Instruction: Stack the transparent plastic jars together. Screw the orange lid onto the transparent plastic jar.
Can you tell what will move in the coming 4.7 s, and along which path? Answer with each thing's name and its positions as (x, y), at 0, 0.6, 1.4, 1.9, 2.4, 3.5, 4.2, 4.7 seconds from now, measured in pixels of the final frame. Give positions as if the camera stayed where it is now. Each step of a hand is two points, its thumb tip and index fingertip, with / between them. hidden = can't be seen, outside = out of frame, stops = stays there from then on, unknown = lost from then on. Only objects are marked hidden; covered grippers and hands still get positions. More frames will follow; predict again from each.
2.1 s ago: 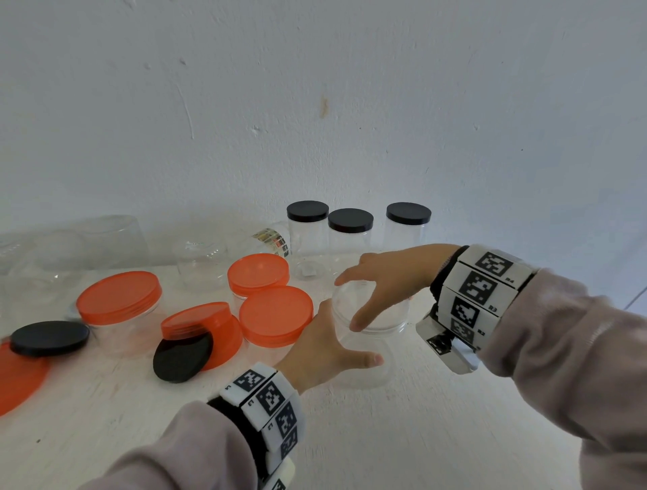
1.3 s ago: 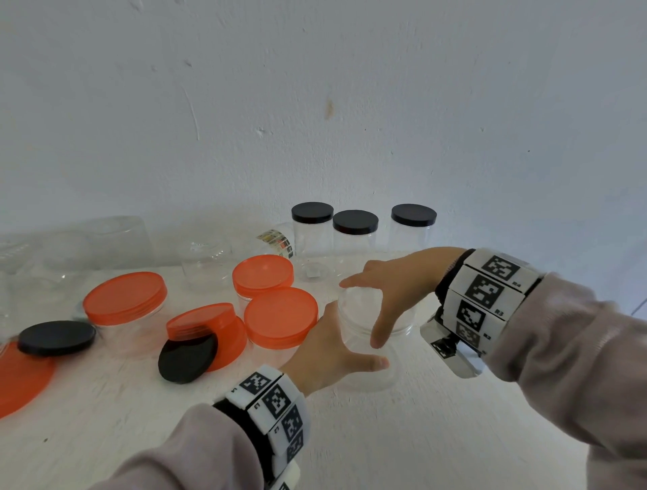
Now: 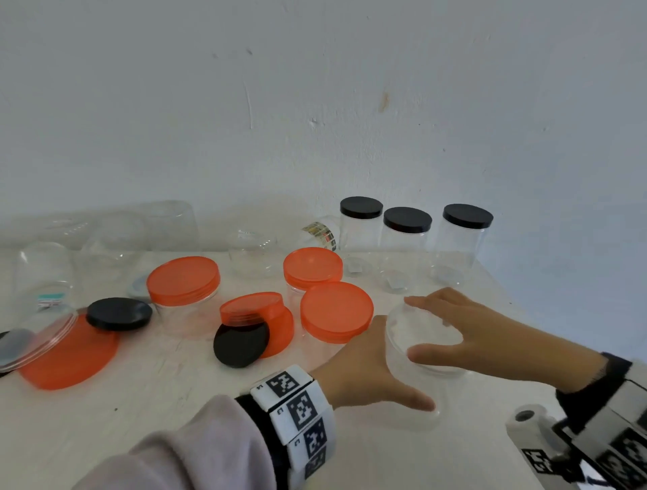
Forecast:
wide clear plastic jar: (417, 380) (195, 385) (127, 212) (198, 232) (203, 241) (195, 235) stops
clear plastic lid: (426, 335) (196, 349) (119, 176) (197, 210) (204, 220) (196, 218) stops
short clear plastic jar: (255, 251) (255, 251) (255, 251) (255, 251) (251, 229) (304, 223) (254, 275) (162, 368)
orange screw lid: (252, 308) (252, 308) (252, 308) (252, 308) (252, 308) (261, 305) (175, 293) (101, 293)
left hand: (435, 400)/(431, 315) (169, 433)/(202, 317) (135, 214)/(131, 185) (198, 243)/(197, 222) (196, 253)/(176, 224) (282, 307)/(256, 296) (198, 256)/(202, 278) (119, 256)/(145, 266)
right hand: (412, 360)/(394, 297) (241, 267)/(253, 242) (219, 225)/(244, 208) (229, 243)/(254, 216) (232, 236)/(258, 198) (298, 221)/(334, 207) (257, 290)/(260, 292) (136, 421)/(193, 358)

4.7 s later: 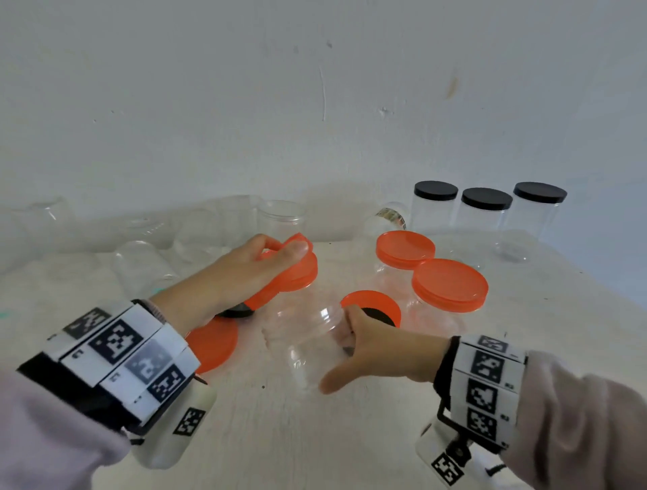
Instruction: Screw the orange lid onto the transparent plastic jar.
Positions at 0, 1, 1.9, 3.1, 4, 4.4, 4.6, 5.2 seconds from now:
short clear plastic jar: (311, 343) (295, 353) (292, 360) (312, 364) stops
orange screw lid: (277, 273) (296, 311) (286, 318) (310, 326) stops
left hand: (304, 235)/(293, 249) (322, 337)/(296, 268) (289, 368)/(273, 303) (307, 377)/(296, 304) (313, 373)/(297, 302) stops
right hand: (317, 388)/(332, 334) (296, 369)/(305, 301) (288, 349)/(276, 273) (306, 365)/(271, 299) (268, 354)/(299, 292) (287, 344)/(296, 293) (312, 329)/(276, 296) (306, 341)/(267, 294)

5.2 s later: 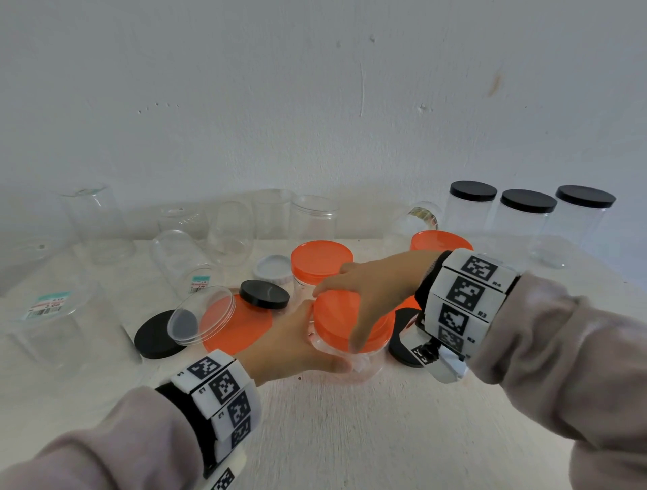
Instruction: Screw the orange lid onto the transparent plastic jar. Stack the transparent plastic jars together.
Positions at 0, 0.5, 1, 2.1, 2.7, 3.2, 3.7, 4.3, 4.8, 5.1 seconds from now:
short clear plastic jar: (350, 358) (348, 358) (348, 359) (349, 360) (393, 264) (374, 258) (371, 267) hidden hidden hidden
orange screw lid: (353, 319) (352, 320) (352, 321) (349, 320) (402, 242) (379, 235) (371, 242) hidden hidden hidden
wide clear plastic jar: (273, 213) (273, 213) (273, 213) (273, 213) (273, 213) (273, 213) (273, 213) (273, 213) (273, 204) (272, 199)
clear plastic lid: (201, 315) (201, 315) (201, 315) (201, 315) (215, 298) (209, 305) (212, 305) (215, 289) (199, 274) (203, 275)
left hand: (353, 368)/(334, 295) (354, 369)/(334, 295) (354, 368)/(334, 295) (355, 368)/(339, 298) (252, 306)/(241, 275) (235, 315)/(216, 285) (239, 314)/(217, 286) (247, 293)/(226, 268) (231, 283)/(209, 256) (234, 283)/(211, 255)
right hand: (350, 335)/(310, 286) (345, 353)/(311, 293) (345, 357)/(313, 286) (333, 350)/(325, 282) (384, 253)/(392, 205) (356, 238)/(378, 203) (346, 245)/(364, 222) (263, 181)/(279, 169) unknown

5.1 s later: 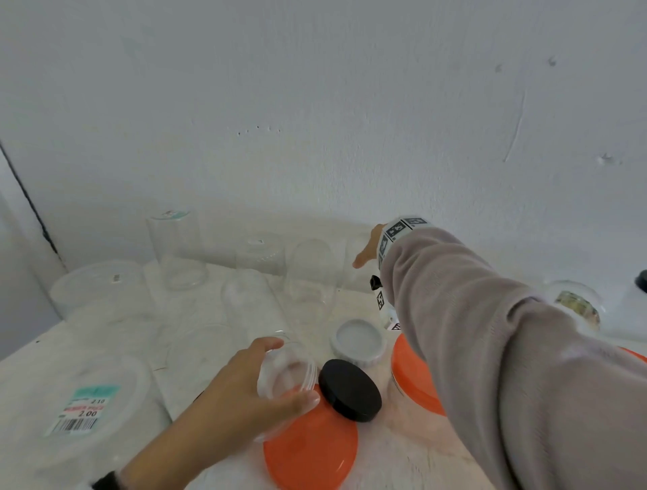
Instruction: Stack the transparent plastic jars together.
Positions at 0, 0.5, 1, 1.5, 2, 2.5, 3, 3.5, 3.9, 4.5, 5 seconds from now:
wide clear plastic jar: (369, 252) (370, 241) (358, 234) (414, 417) outside (424, 487) outside outside outside outside outside
clear plastic lid: (285, 384) (288, 396) (278, 358) (287, 373) (363, 434) outside outside outside outside outside outside
left hand: (320, 390)/(292, 330) (326, 393)/(294, 331) (315, 345)/(270, 300) (296, 321)/(273, 286) (385, 369)/(343, 322) (489, 418)/(414, 353) outside/(438, 354) outside/(442, 369) outside/(403, 351) outside/(450, 417) outside/(456, 435)

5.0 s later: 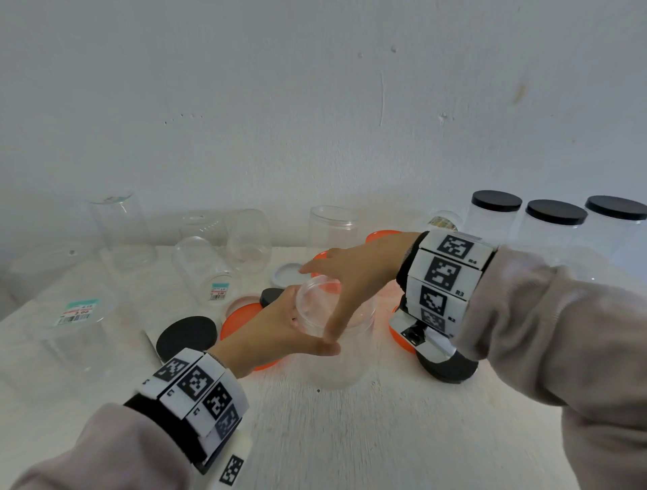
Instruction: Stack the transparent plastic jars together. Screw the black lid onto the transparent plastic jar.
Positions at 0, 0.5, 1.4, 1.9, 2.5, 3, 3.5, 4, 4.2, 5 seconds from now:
wide clear plastic jar: (334, 347) (335, 346) (335, 346) (336, 347) (334, 341) (284, 211) (295, 212) (296, 225) (294, 230) (294, 230)
clear plastic lid: (335, 304) (335, 304) (334, 305) (336, 307) (334, 299) (283, 173) (295, 185) (297, 202) (294, 208) (294, 208)
left hand: (344, 350)/(335, 286) (343, 349)/(328, 287) (345, 350)/(327, 285) (347, 353)/(332, 285) (336, 347)/(319, 288) (298, 203)/(266, 175) (309, 210)/(268, 187) (301, 226)/(267, 211) (292, 223)/(265, 210) (227, 268)/(176, 254)
right hand: (322, 342)/(297, 278) (316, 340)/(298, 277) (314, 333)/(297, 280) (310, 329)/(301, 278) (361, 289)/(358, 261) (392, 335)/(394, 296) (394, 341)/(394, 298) (402, 354)/(399, 302) (409, 368)/(400, 307) (431, 381)/(402, 318)

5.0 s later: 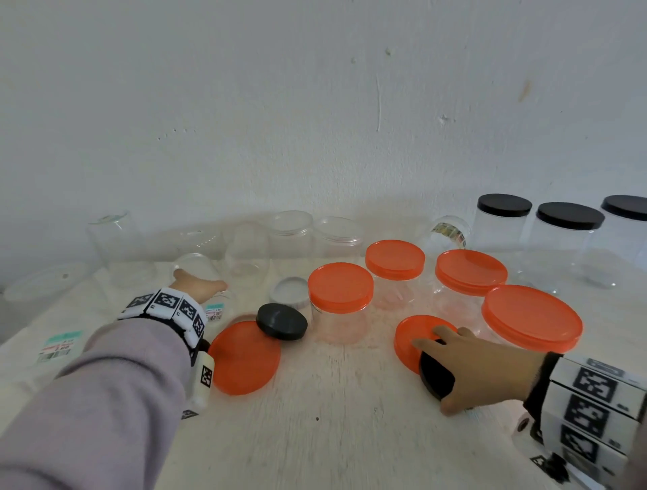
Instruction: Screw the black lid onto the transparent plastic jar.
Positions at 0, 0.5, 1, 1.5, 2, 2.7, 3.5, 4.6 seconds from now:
tall clear jar with price label: (201, 284) (207, 290) (283, 286) (347, 318) (359, 339) (363, 348) stops
black screw lid: (445, 377) (438, 366) (425, 319) (416, 274) (390, 281) (371, 288) (362, 296) (363, 300)
left hand: (223, 286)/(171, 273) (225, 278)/(204, 294) (302, 326)/(309, 311) (353, 392)/(334, 309) (364, 410)/(354, 311) (385, 358)/(365, 279) (380, 358)/(359, 284) (383, 359)/(361, 286)
right hand: (439, 407)/(406, 336) (426, 399)/(412, 335) (400, 344)/(397, 290) (386, 279)/(387, 236) (365, 299)/(347, 242) (361, 317)/(326, 265) (361, 328)/(319, 281) (340, 324)/(330, 281)

